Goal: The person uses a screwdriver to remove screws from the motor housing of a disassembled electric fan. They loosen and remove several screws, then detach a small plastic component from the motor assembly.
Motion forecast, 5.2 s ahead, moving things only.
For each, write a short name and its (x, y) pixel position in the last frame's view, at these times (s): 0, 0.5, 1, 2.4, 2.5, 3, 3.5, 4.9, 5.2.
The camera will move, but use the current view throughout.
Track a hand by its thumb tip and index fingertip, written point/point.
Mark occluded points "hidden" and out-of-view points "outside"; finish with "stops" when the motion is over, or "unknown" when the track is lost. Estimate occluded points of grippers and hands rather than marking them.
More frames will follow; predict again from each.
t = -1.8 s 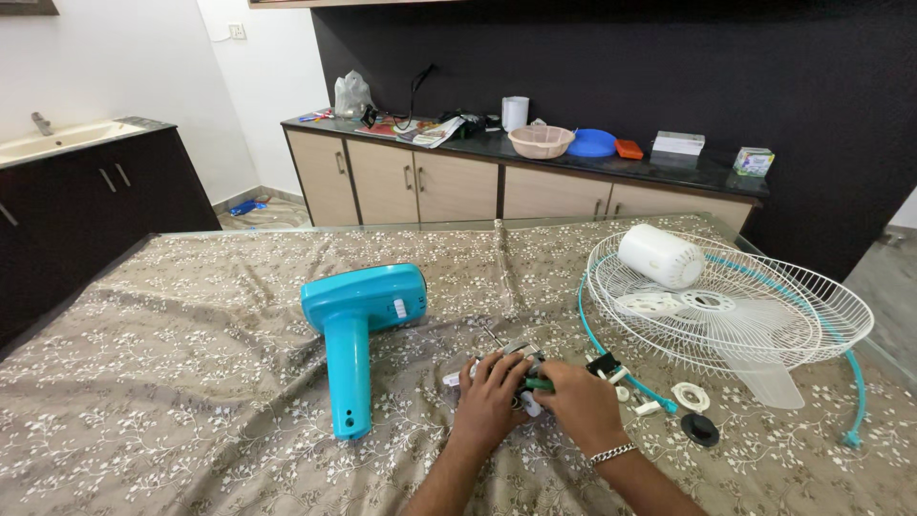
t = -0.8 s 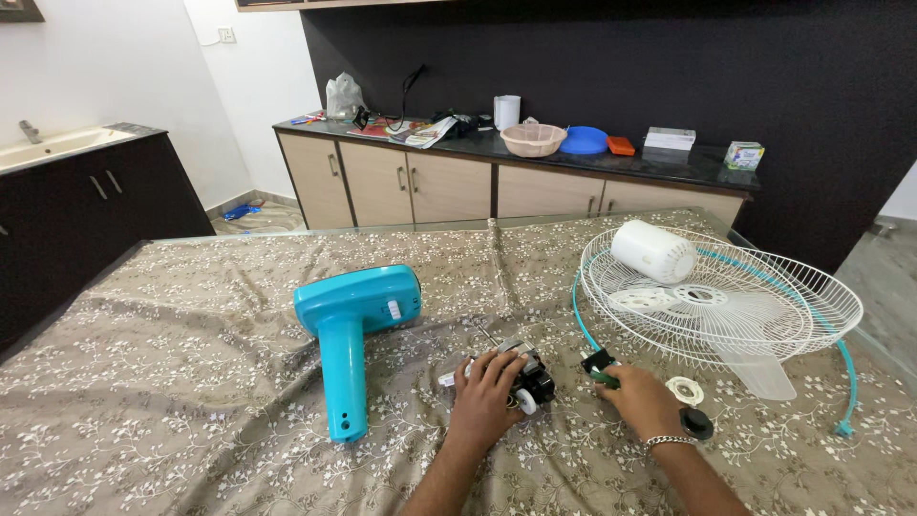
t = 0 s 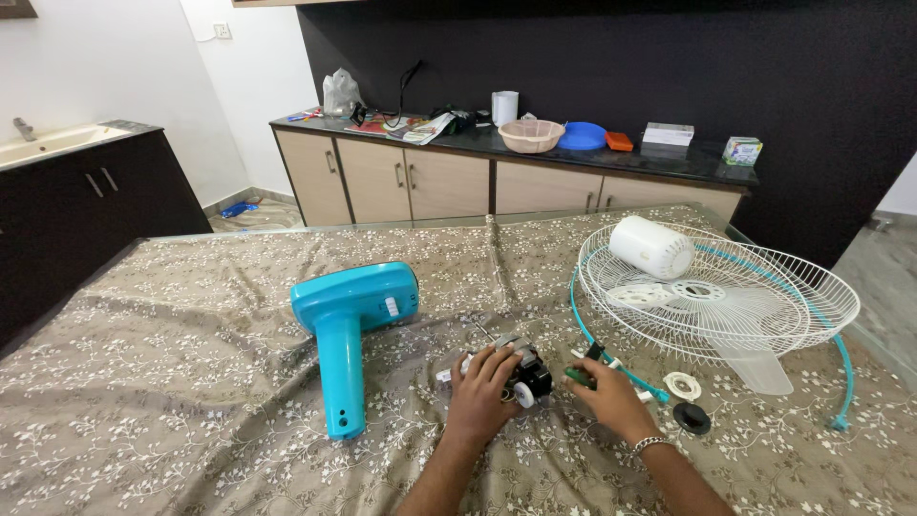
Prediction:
green-handled screwdriver: (576, 376) (560, 390) (566, 386) (563, 389) (569, 382) (563, 371) (573, 368) (560, 402) (560, 403)
left hand: (518, 407)/(518, 354) (513, 395)/(514, 370) (531, 402)/(521, 370) (524, 393)/(539, 339) (521, 400)/(533, 342) (508, 403)/(511, 342) (535, 392)/(541, 352) (534, 377)/(531, 351) (535, 376)/(531, 351)
right hand: (563, 380)/(566, 371) (544, 395)/(549, 385) (553, 390)/(558, 376) (557, 393)/(567, 355) (558, 385)/(567, 348) (544, 372)/(543, 367) (555, 363)/(542, 365) (549, 403)/(551, 392) (547, 403)/(550, 389)

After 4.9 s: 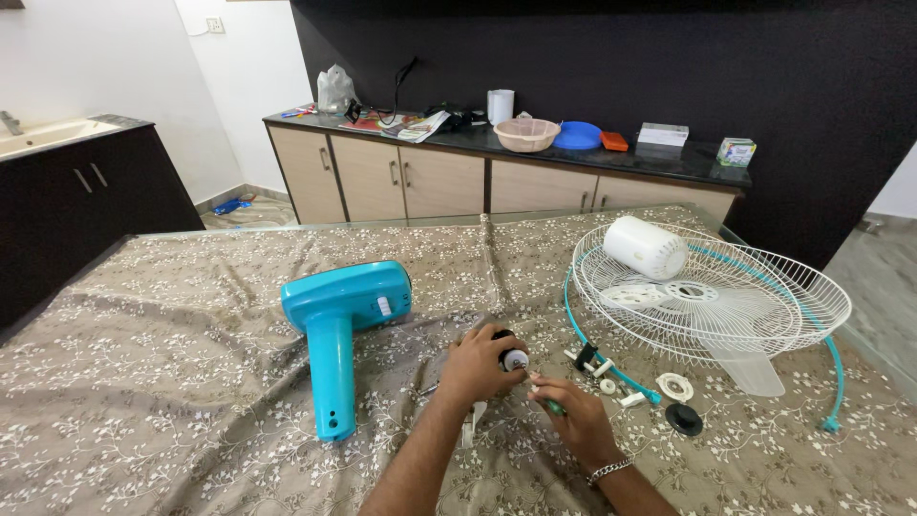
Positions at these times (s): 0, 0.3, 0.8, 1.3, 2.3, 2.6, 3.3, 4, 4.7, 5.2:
green-handled screwdriver: (547, 401) (547, 402) (537, 385) (536, 390) (539, 391) (539, 392) (534, 388) (535, 390) (535, 397) (557, 383)
right hand: (536, 402)/(538, 391) (535, 402)/(537, 388) (534, 401)/(537, 392) (535, 408)/(536, 398) (531, 412)/(529, 398) (538, 401)/(537, 392) (530, 405)/(520, 396) (540, 410)/(529, 397) (531, 404)/(527, 388) (539, 377)/(540, 379)

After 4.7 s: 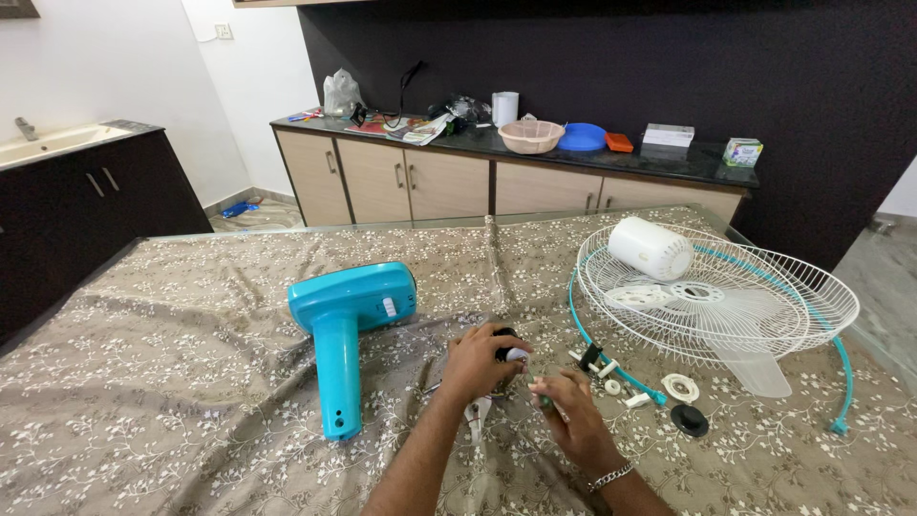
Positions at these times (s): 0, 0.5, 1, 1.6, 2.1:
green-handled screwdriver: (543, 397) (565, 383) (558, 382) stops
right hand: (539, 405)/(535, 388) (548, 378)/(548, 380) (534, 377)/(538, 384) (536, 376)/(544, 365) (536, 381)/(541, 371)

